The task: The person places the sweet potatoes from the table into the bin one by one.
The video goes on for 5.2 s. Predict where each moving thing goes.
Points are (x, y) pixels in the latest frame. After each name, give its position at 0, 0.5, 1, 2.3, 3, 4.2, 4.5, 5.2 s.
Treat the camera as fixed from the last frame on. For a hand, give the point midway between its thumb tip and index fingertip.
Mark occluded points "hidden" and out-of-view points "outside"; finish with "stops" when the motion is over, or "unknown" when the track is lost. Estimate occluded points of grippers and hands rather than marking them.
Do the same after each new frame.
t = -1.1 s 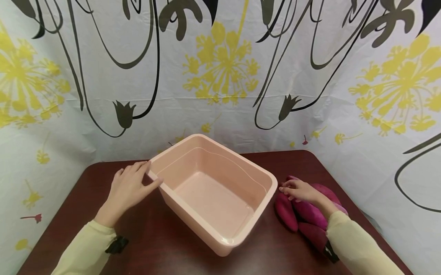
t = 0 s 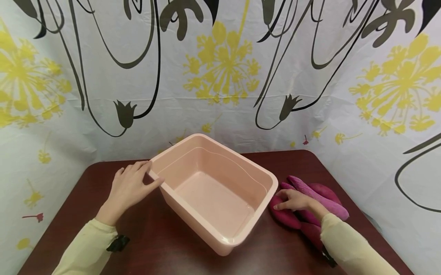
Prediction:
short plump red sweet potato: (284, 213) (283, 214) (285, 213) (309, 191) (312, 169) (270, 144) (258, 143) (225, 148)
right hand: (278, 203) (275, 205) (276, 204) (299, 183) (300, 161) (259, 138) (247, 137) (214, 145)

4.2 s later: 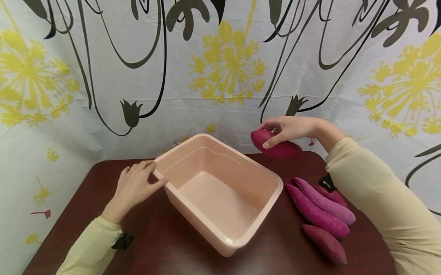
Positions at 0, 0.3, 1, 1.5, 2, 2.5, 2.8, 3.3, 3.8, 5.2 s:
short plump red sweet potato: (276, 145) (263, 144) (230, 149) (215, 158) (209, 171) (205, 189) (205, 198) (206, 207) (211, 212) (204, 197)
right hand: (265, 139) (252, 138) (219, 145) (206, 156) (200, 170) (198, 190) (198, 200) (199, 208) (199, 212) (206, 181)

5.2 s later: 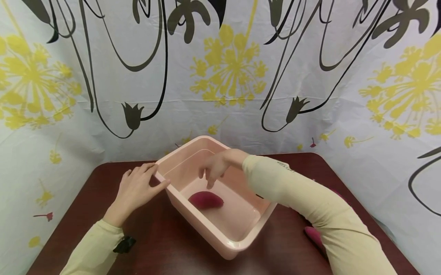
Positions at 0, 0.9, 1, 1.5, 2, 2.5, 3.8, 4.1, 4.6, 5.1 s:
tapered dark red sweet potato: (314, 238) (314, 238) (314, 238) (314, 238) (314, 238) (314, 238) (330, 247) stops
right hand: (208, 183) (245, 168) (248, 168) (275, 169) (295, 182) (302, 205) (313, 234) (316, 238) (320, 244) (321, 246)

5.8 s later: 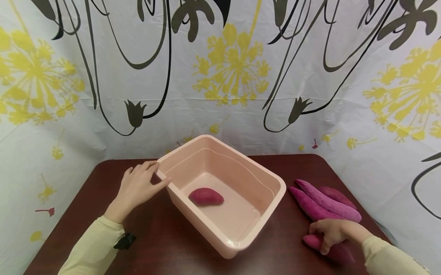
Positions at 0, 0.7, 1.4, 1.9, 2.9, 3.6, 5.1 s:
tapered dark red sweet potato: (329, 248) (314, 237) (316, 221) (318, 210) (297, 173) (270, 157) (219, 152)
right hand: (323, 246) (308, 232) (308, 215) (311, 202) (288, 168) (262, 152) (213, 149)

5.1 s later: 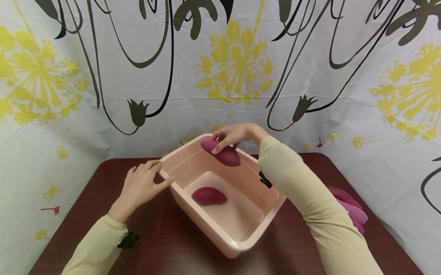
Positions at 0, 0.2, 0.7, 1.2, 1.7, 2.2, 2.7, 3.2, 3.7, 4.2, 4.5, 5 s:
tapered dark red sweet potato: (222, 152) (219, 156) (218, 168) (221, 178) (224, 185) (224, 188) (228, 190) (220, 199) stops
right hand: (216, 149) (214, 153) (213, 165) (217, 176) (220, 183) (219, 186) (219, 184) (217, 178) (217, 166) (221, 159) (225, 156) (237, 153)

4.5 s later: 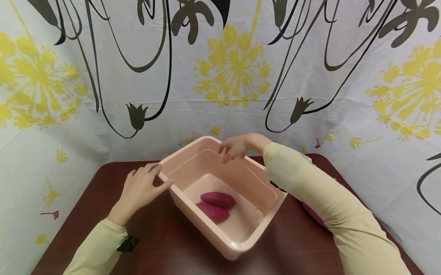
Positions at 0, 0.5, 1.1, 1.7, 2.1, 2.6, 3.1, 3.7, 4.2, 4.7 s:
right hand: (224, 158) (235, 155) (251, 152) (271, 152) (285, 153) (301, 159) (310, 175) (318, 195) (321, 205) (323, 207)

